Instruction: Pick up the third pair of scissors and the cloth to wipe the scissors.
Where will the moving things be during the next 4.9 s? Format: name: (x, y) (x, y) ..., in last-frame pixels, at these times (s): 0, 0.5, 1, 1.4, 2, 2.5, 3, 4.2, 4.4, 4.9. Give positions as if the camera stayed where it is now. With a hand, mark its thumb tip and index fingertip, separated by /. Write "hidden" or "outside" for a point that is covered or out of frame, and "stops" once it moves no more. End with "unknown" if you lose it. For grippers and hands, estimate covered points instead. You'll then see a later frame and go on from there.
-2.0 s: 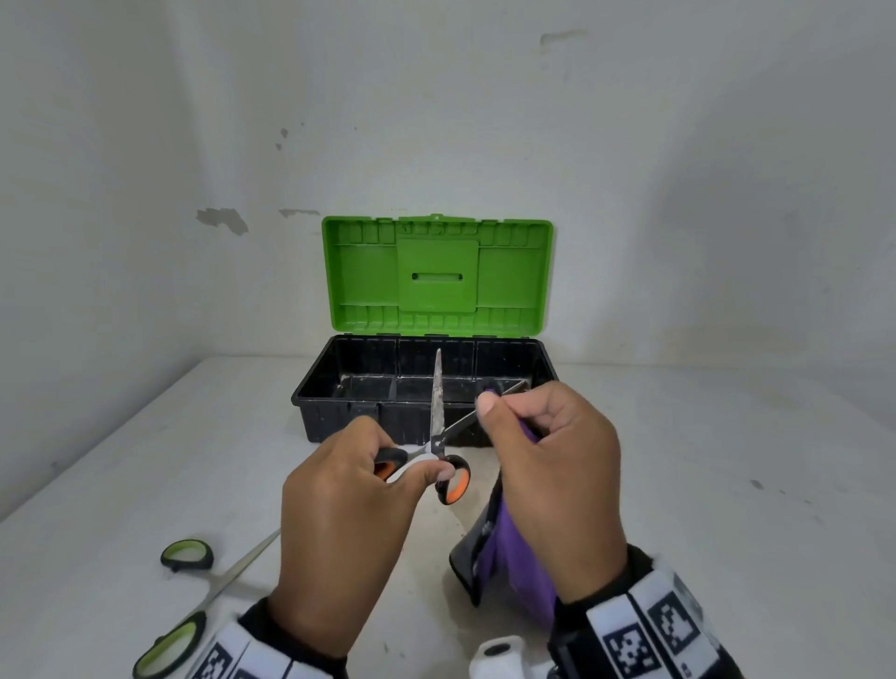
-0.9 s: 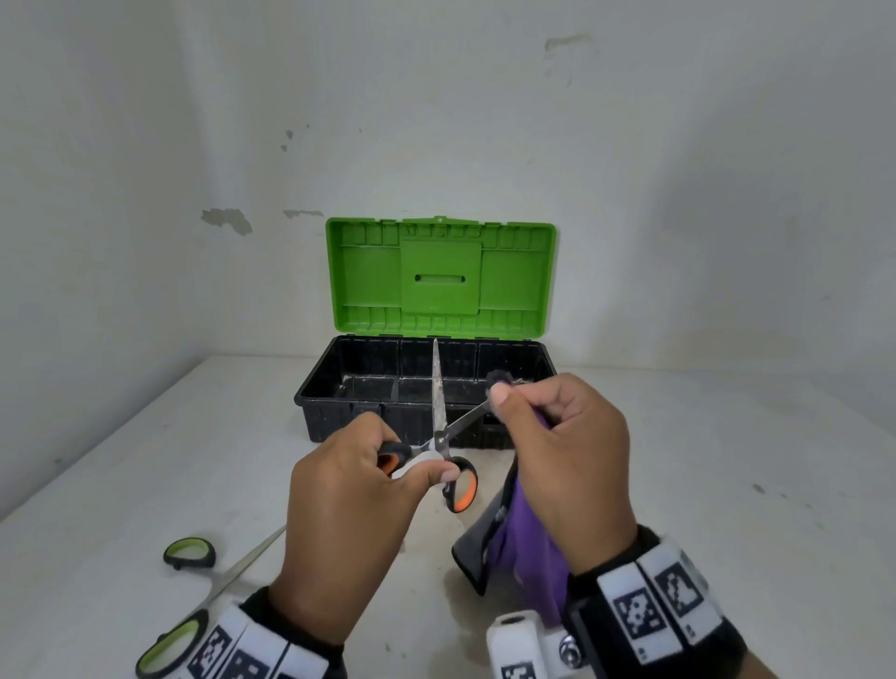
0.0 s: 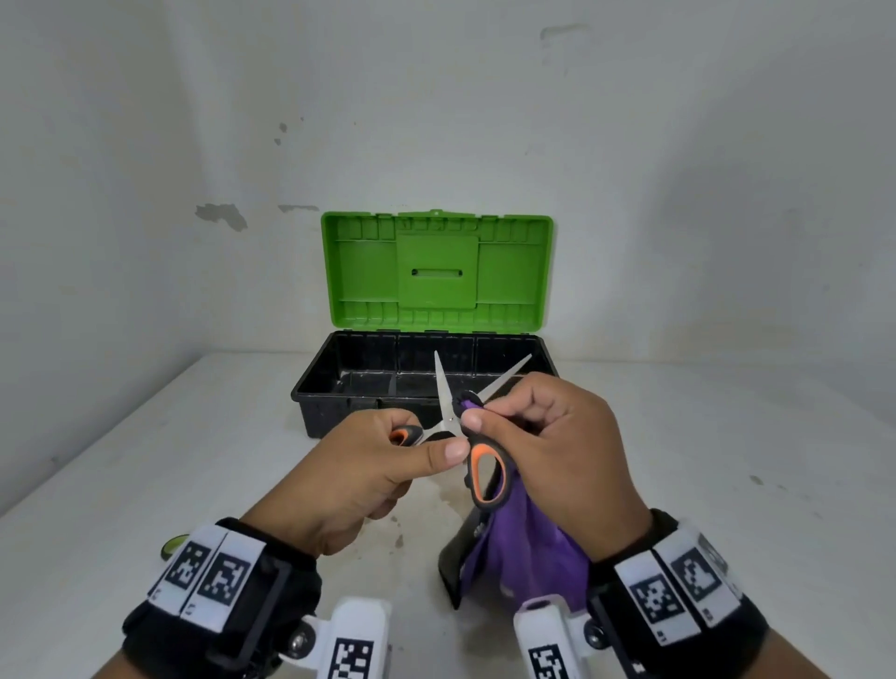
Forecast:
orange-and-black handled scissors: (451, 426) (450, 428) (451, 429) (451, 438) (446, 446) (451, 449) (471, 432) (436, 437) stops
purple and grey cloth: (524, 539) (531, 521) (532, 530) (531, 538) (538, 532) (573, 537) (563, 510) (509, 564) (511, 567) (503, 573)
left hand: (471, 448)/(407, 444) (469, 446)/(395, 447) (472, 451)/(406, 455) (477, 462)/(399, 471) (472, 478)/(390, 474) (418, 468)/(415, 470) (433, 409)/(438, 427) (406, 382)/(421, 421) (408, 386)/(425, 423) (399, 382)/(417, 420)
right hand: (467, 416)/(487, 425) (500, 383)/(516, 400) (500, 390)/(514, 406) (501, 400)/(516, 417) (519, 390)/(531, 410) (596, 401)/(600, 415) (535, 390)/(546, 385) (454, 445)/(455, 452) (459, 442)/(461, 450) (452, 431)/(463, 448)

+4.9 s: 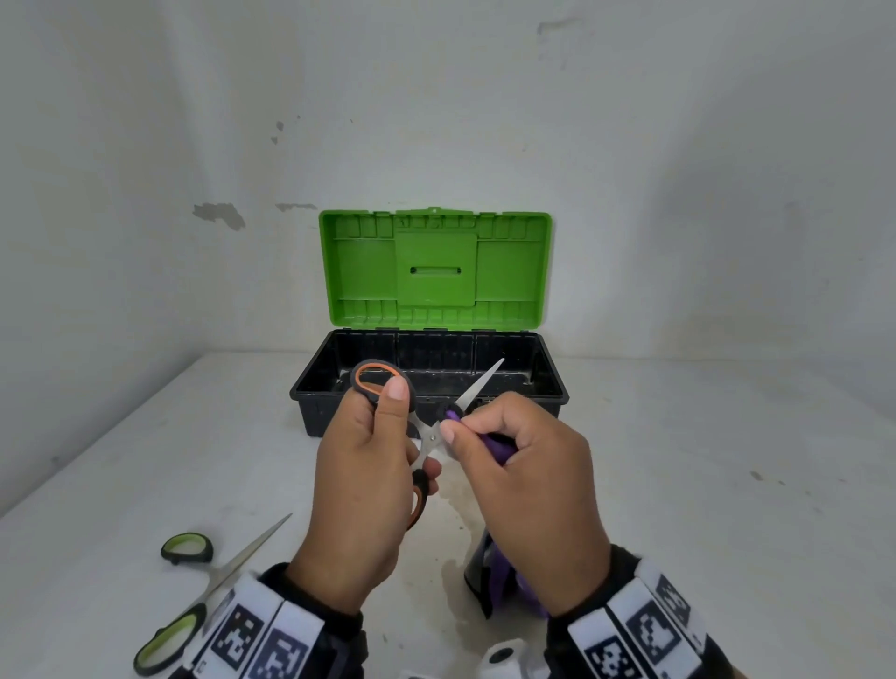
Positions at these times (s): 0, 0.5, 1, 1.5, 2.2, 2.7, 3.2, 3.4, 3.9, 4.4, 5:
orange-and-black handled scissors: (433, 437) (435, 444) (432, 447) (432, 446) (441, 449) (435, 444) (449, 432) (449, 426) (453, 432) (448, 434) (428, 443)
purple and grey cloth: (500, 567) (510, 559) (510, 553) (513, 553) (527, 552) (537, 530) (517, 547) (516, 552) (525, 537) (523, 549) (542, 522)
left hand: (396, 378)/(414, 415) (402, 387)/(414, 426) (399, 390)/(412, 431) (401, 388)/(408, 430) (410, 387)/(414, 432) (418, 390)/(429, 411) (447, 416)/(448, 421) (442, 415)/(443, 421) (443, 423)/(445, 426) (440, 421)/(441, 420) (389, 378)/(410, 412)
right hand: (449, 426)/(460, 443) (466, 413)/(480, 434) (470, 410)/(482, 433) (465, 414)/(476, 435) (487, 410)/(497, 429) (496, 391)/(507, 406) (484, 395)/(497, 422) (468, 414)/(479, 439) (501, 386)/(509, 411) (486, 398)/(500, 426) (510, 395)/(519, 397)

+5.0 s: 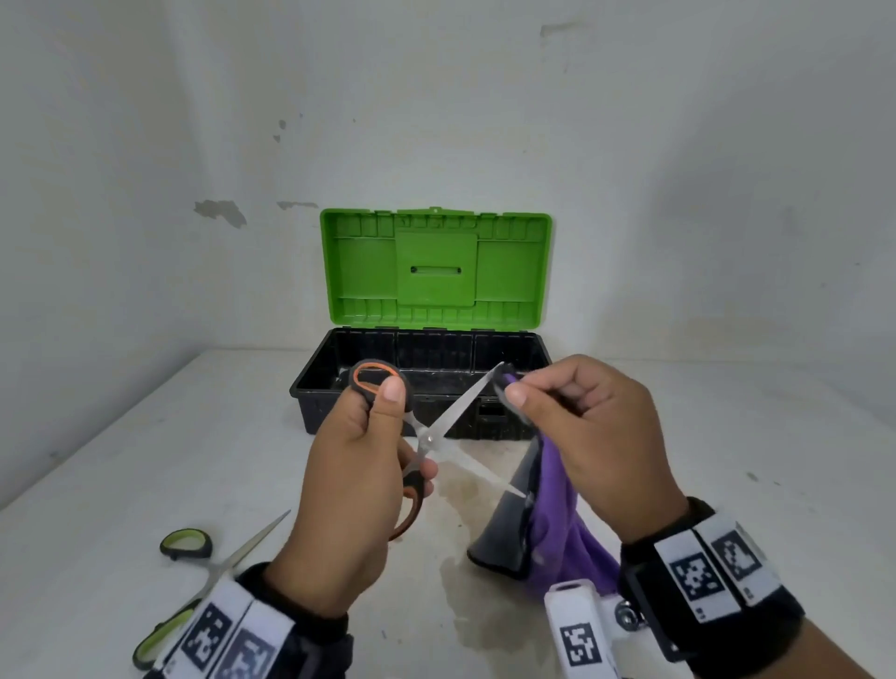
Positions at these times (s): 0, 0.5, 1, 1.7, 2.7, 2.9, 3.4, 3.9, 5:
orange-and-black handled scissors: (428, 440) (436, 439) (433, 445) (429, 448) (457, 485) (436, 466) (442, 468) (440, 468) (445, 433)
purple and grey cloth: (540, 518) (530, 539) (528, 528) (530, 522) (521, 484) (515, 509) (512, 525) (496, 528) (512, 521)
left hand: (390, 375)/(410, 409) (403, 369)/(422, 406) (407, 378)/(417, 420) (409, 384)/(413, 429) (448, 417)/(448, 458) (425, 404)/(429, 441) (444, 405)/(440, 440) (448, 408)/(448, 435) (416, 379)/(432, 415)
right hand: (509, 393)/(518, 395) (456, 432)/(482, 440) (481, 400)/(497, 413) (488, 393)/(500, 409) (489, 351)/(505, 365) (473, 422)/(498, 433) (470, 469)/(469, 453) (463, 467)/(487, 483) (488, 436)/(472, 444)

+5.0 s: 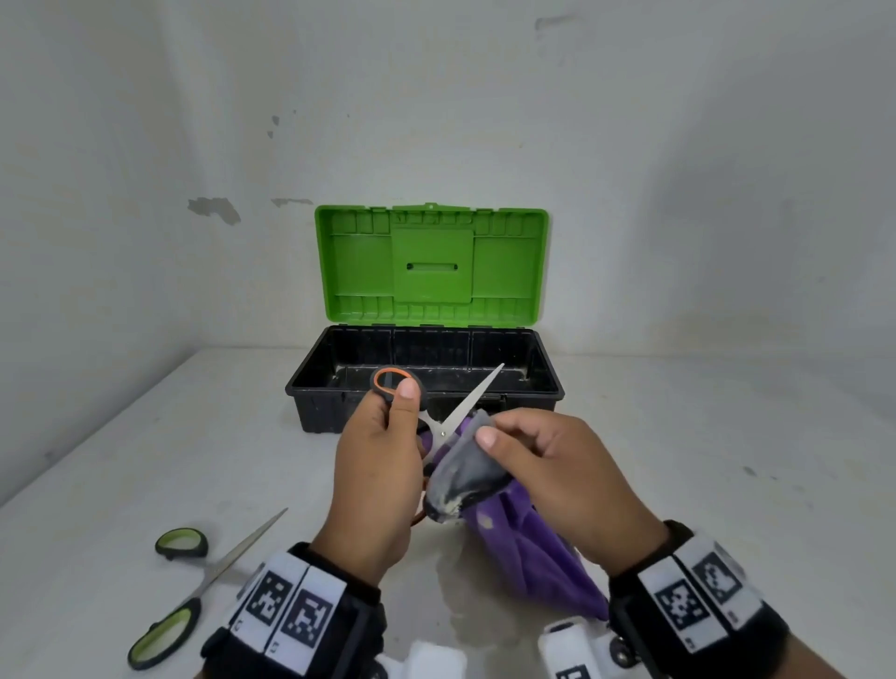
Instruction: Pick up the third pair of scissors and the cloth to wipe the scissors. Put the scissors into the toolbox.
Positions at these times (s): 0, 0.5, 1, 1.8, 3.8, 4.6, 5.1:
orange-and-black handled scissors: (440, 431) (439, 432) (431, 424) (409, 408) hidden hidden (443, 396)
purple and grey cloth: (510, 518) (495, 523) (509, 521) (549, 528) (561, 505) stops
left hand: (410, 376)/(427, 413) (404, 376)/(421, 410) (391, 371)/(412, 404) (368, 378)/(384, 393) unknown
right hand: (484, 433)/(468, 442) (454, 436)/(462, 462) (491, 439)/(503, 471) (542, 458)/(550, 467) unknown

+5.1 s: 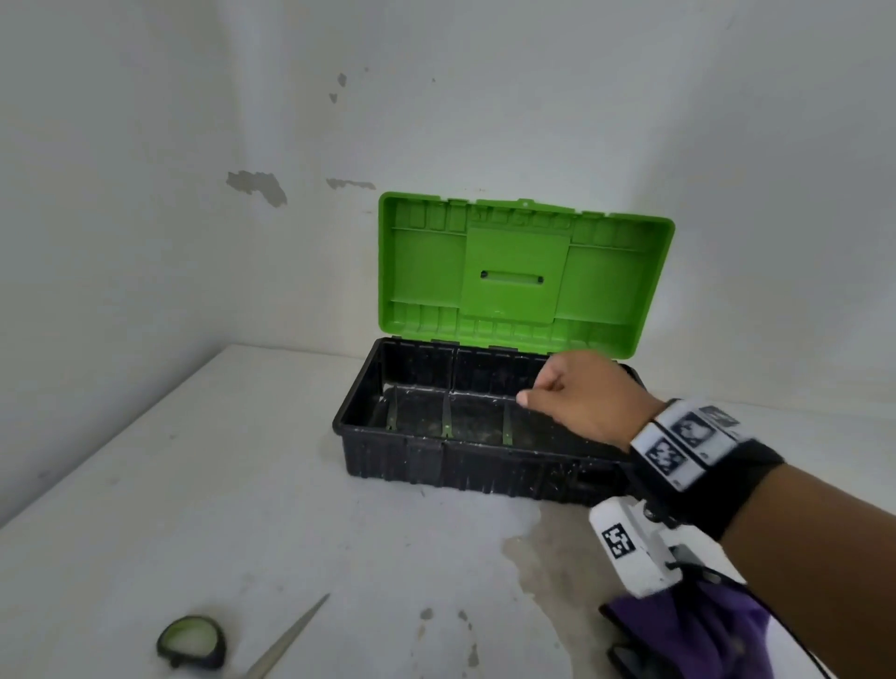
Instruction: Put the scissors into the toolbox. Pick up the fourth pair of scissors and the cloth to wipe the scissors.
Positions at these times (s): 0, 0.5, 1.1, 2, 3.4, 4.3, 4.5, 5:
purple and grey cloth: (689, 633) (689, 633) (689, 633) (689, 633) (722, 659) outside outside outside
green-and-black handled scissors: (245, 669) (245, 669) hidden hidden outside (603, 662) (603, 658) (625, 671)

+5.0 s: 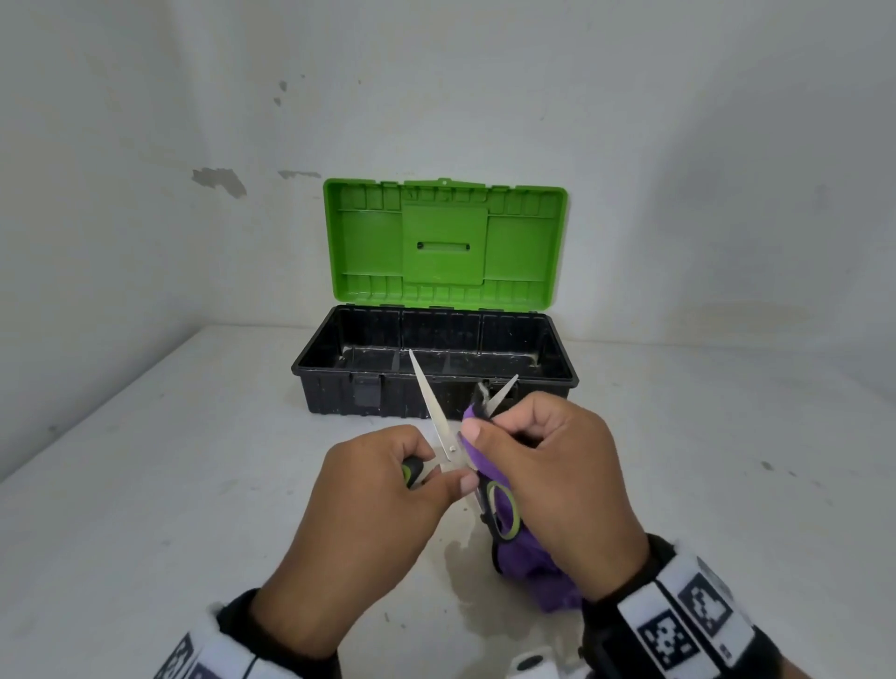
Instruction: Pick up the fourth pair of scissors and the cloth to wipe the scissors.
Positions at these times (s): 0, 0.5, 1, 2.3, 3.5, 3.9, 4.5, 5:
purple and grey cloth: (526, 546) (527, 530) (528, 522) (543, 506) (521, 510) (518, 511) (528, 502) (524, 506)
left hand: (486, 469)/(438, 489) (489, 466)/(438, 483) (482, 478)/(430, 494) (484, 486)/(430, 500) (465, 475)/(423, 484) (464, 475)/(423, 484) (465, 478)/(424, 489) (471, 482)/(425, 495)
right hand: (470, 421)/(487, 441) (484, 399)/(502, 427) (487, 395)/(508, 422) (525, 370)/(542, 403) (485, 389)/(501, 417) (488, 385)/(505, 412) (506, 371)/(520, 402) (497, 378)/(513, 408)

